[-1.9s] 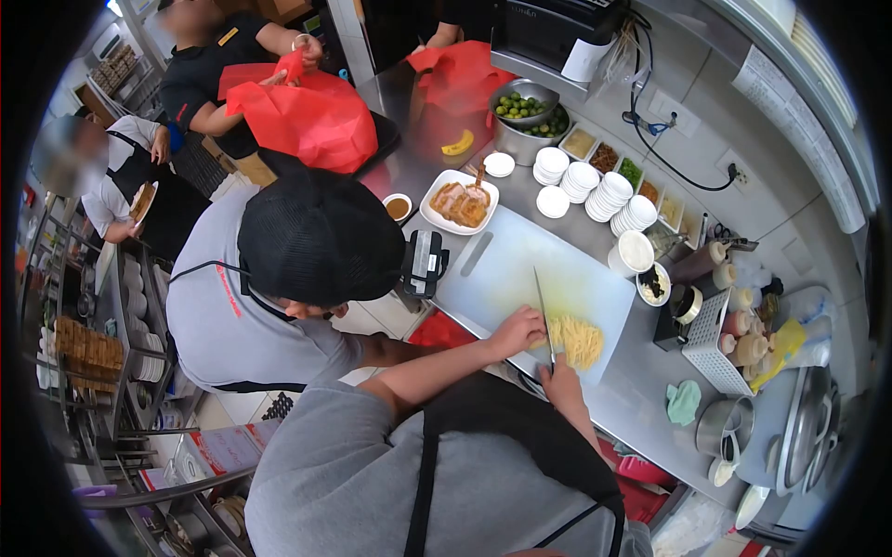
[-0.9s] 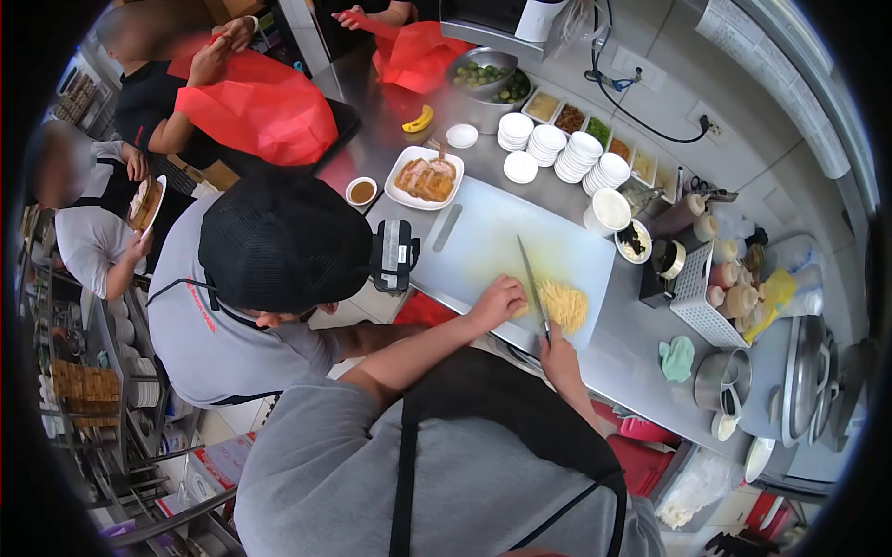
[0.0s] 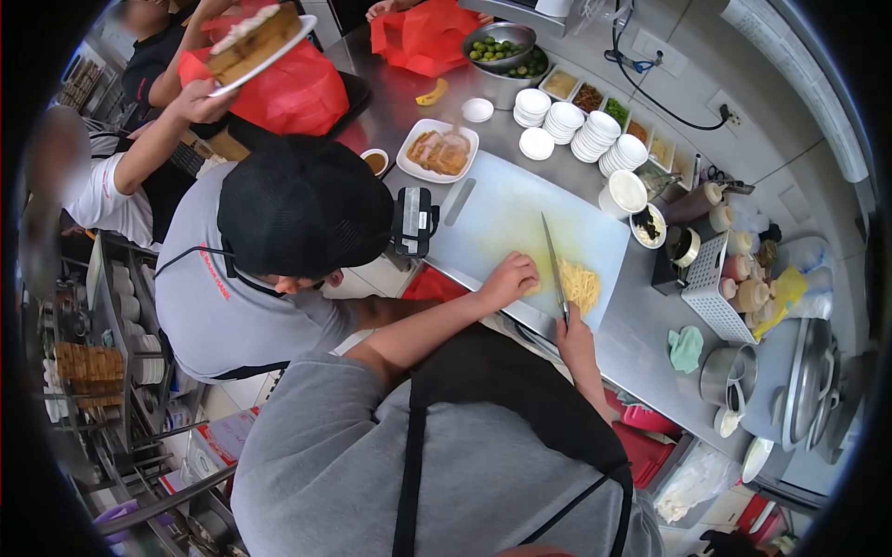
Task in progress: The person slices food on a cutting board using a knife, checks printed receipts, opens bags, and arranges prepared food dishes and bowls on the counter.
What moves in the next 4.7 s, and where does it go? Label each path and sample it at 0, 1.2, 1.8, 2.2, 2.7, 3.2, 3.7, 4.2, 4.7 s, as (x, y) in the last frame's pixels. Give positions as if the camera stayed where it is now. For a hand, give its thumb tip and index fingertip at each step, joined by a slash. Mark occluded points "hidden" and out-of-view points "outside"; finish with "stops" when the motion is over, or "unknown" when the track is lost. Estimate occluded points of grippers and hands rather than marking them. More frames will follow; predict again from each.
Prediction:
black-handled kitchen knife: (557, 270) (555, 278) (549, 277) (547, 277) (543, 269) (555, 264) (598, 234) (582, 232) (585, 233)
left hand: (533, 283)/(534, 281) (569, 282)/(564, 250) (584, 270)/(589, 267) (590, 272)/(584, 266) (593, 276)/(594, 276) (606, 276)/(614, 273) (597, 252)/(597, 249) (586, 259)/(593, 261) (610, 262)/(610, 255)
right hand: (560, 320)/(570, 303) (584, 331)/(590, 307) (574, 327)/(583, 306) (574, 334)/(582, 308) (573, 333)/(580, 307) (587, 329)/(593, 302) (625, 287)/(630, 259) (613, 264)/(616, 241) (649, 266)/(649, 260)

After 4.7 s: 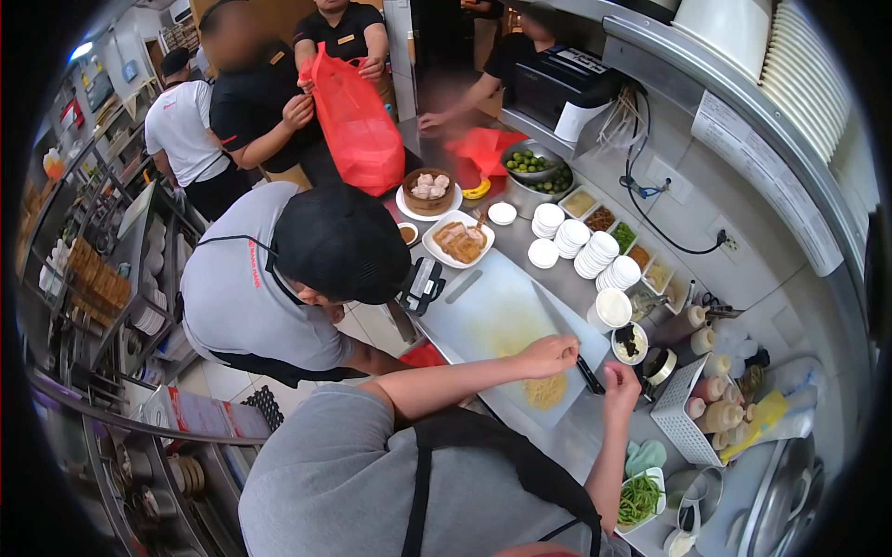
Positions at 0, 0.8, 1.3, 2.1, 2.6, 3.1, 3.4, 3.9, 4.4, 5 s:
red tote bag: hidden hidden hidden (277, 286) (277, 286) (277, 286) (277, 286) (277, 286) (277, 286) (296, 196)
left hand: (570, 358)/(572, 353) (582, 356)/(592, 336) (613, 365)/(624, 360) (632, 316)/(639, 310) (603, 246)/(606, 241) (568, 217)/(571, 212) (543, 222)/(546, 218) (458, 222)/(459, 220) (403, 182)/(403, 177) (320, 228)/(311, 228)
right hand: (609, 370)/(611, 365) (667, 367)/(663, 359) (623, 370)/(638, 343) (663, 376)/(666, 377) (627, 373)/(628, 378) (608, 349)/(606, 353) (607, 342)/(607, 343) (588, 348)/(591, 346) (551, 310)/(555, 316) (524, 285)/(527, 286)

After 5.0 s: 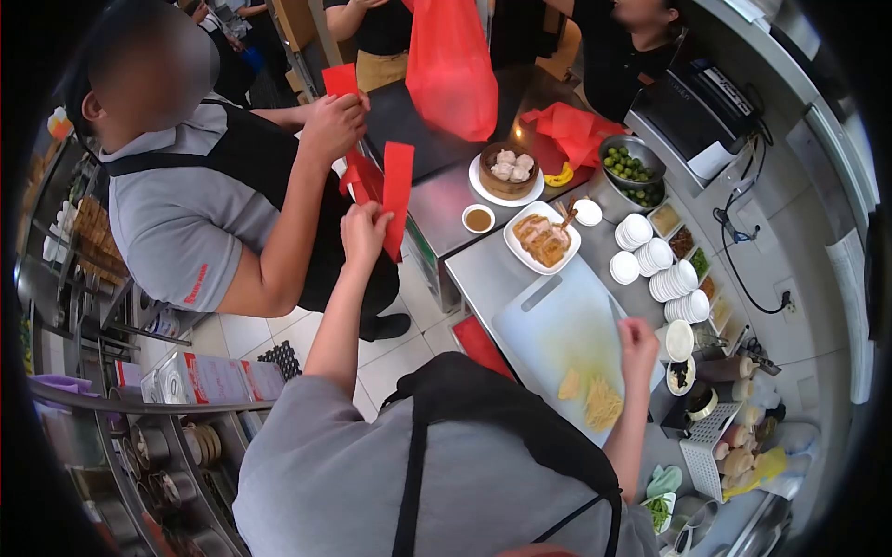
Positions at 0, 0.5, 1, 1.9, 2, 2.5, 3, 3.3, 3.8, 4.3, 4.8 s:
red tote bag: (381, 198) (377, 234) (358, 278) (367, 270) (367, 263) (343, 234) (354, 212) (338, 196) (326, 135) (362, 191) (362, 191)
left hand: (387, 213)/(375, 213) (376, 238)/(378, 232) (304, 305)/(305, 306) (293, 233)/(300, 237) (289, 172)/(287, 162) (294, 169)/(296, 147) (270, 140)/(284, 150) (243, 131)/(256, 131) (222, 66)/(237, 58) (399, 239)/(390, 237) (476, 200)/(471, 189)
right hand: (623, 325)/(625, 326) (387, 249)/(379, 236) (471, 262)/(456, 260) (414, 227)/(401, 212) (372, 183)/(375, 174) (337, 171)/(344, 163) (319, 129)/(324, 109) (317, 82)/(323, 78) (312, 43)/(311, 19) (569, 133)/(577, 109) (704, 383)/(710, 374)

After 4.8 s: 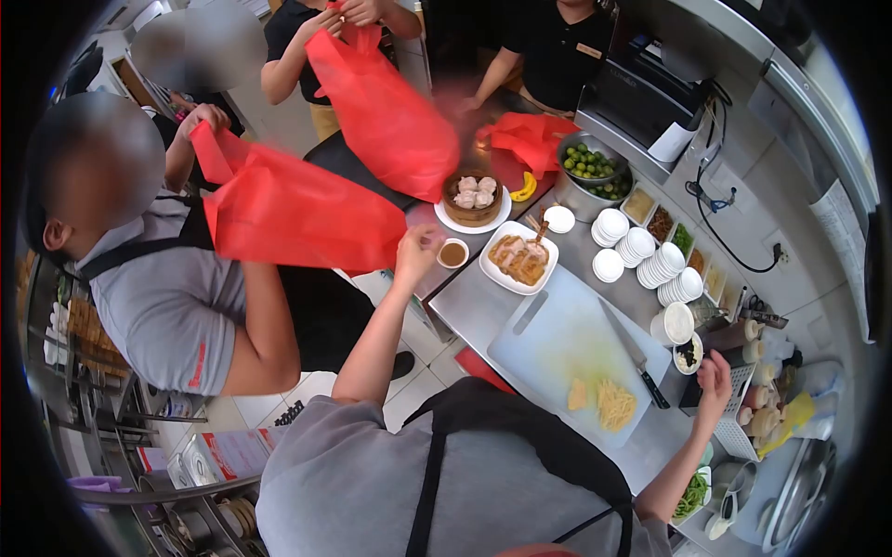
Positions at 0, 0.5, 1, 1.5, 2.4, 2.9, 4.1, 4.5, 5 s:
left hand: (443, 241)/(436, 230) (421, 195)/(418, 194) (417, 207)/(416, 214) (435, 203)/(439, 208) (441, 205)/(442, 207) (444, 205)/(445, 204) (416, 183)/(417, 178) (426, 220)/(428, 220) (442, 201)/(443, 207)
right hand: (710, 365)/(714, 353) (709, 391)/(712, 385) (706, 394)/(706, 389) (701, 404)/(702, 400) (690, 396)/(694, 394) (680, 390)/(685, 385) (689, 397)/(691, 393) (691, 429)/(695, 424) (684, 456)/(689, 454)

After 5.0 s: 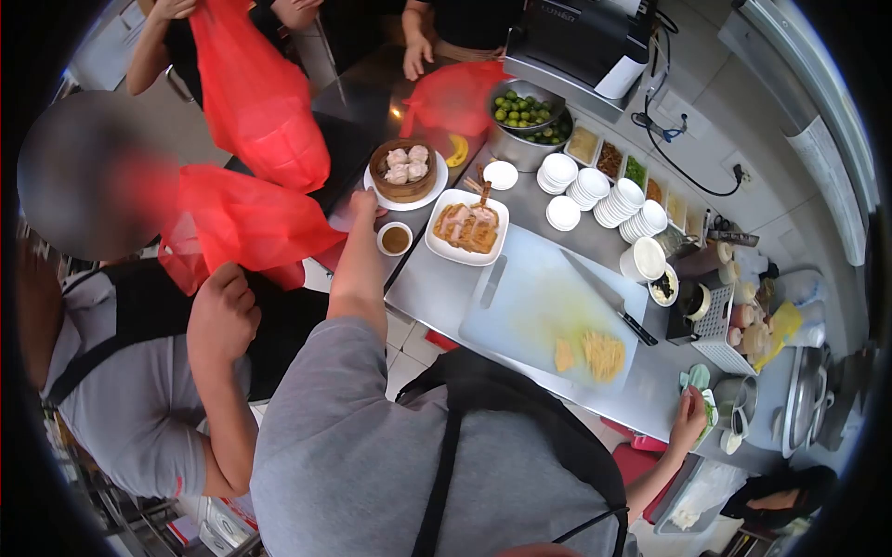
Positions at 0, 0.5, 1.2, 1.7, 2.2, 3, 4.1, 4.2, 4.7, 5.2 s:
white plate with bamboo steamer of dumplings: (404, 171) (409, 165) (438, 176) (578, 265) (617, 294) (614, 291) (603, 290) (587, 287) (453, 237) (388, 167)
squeeze bottle of dark sauce: (701, 263) (701, 263) (701, 263) (701, 263) (707, 257) (708, 314) (739, 265) (726, 256) (698, 259) (702, 259)
left hand: (370, 185)/(373, 191) (371, 178)/(374, 174) (381, 175)/(389, 165) (529, 237)/(540, 231) (577, 268)/(585, 258) (580, 258)/(589, 258) (558, 262)/(565, 258) (539, 262)/(548, 256) (394, 242)/(402, 227) (342, 184)/(348, 176)
right hand: (688, 394)/(691, 390) (683, 383)/(687, 379) (700, 373)/(704, 366) (729, 344)/(738, 338) (708, 250)/(730, 248) (691, 318)/(693, 288) (740, 253)/(768, 247) (727, 243)/(756, 238) (713, 240)/(738, 235) (740, 316)/(753, 310)

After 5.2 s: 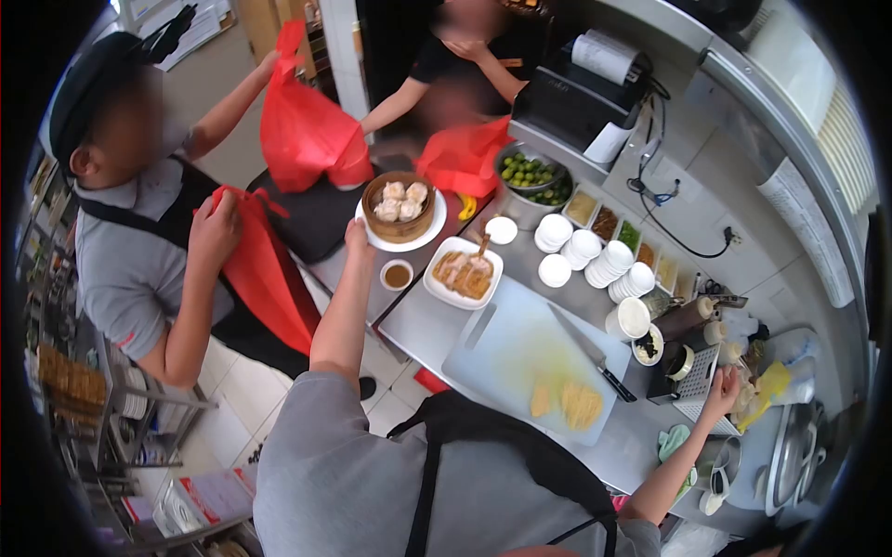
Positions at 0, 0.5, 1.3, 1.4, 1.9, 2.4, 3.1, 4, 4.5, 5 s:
printed paper receipt: (604, 57) (604, 57) (604, 57) (604, 57) (604, 57) (604, 57) (599, 58) (654, 229) (663, 338) (823, 321)
printed paper receipt: hidden hidden hidden hidden hidden hidden hidden hidden (672, 268) (636, 307)
left hand: (358, 217)/(364, 211) (373, 220)/(377, 218) (567, 334)/(578, 324) (582, 323)/(596, 328) (574, 344)/(593, 319) (491, 322)/(494, 313) (571, 76)/(565, 60) unknown
right hand: (721, 373)/(736, 367) (712, 438)/(720, 432) (581, 360)/(594, 339) (536, 378)/(544, 357) (698, 343)/(647, 287) (621, 74)/(649, 69) (617, 44)/(618, 29) unknown

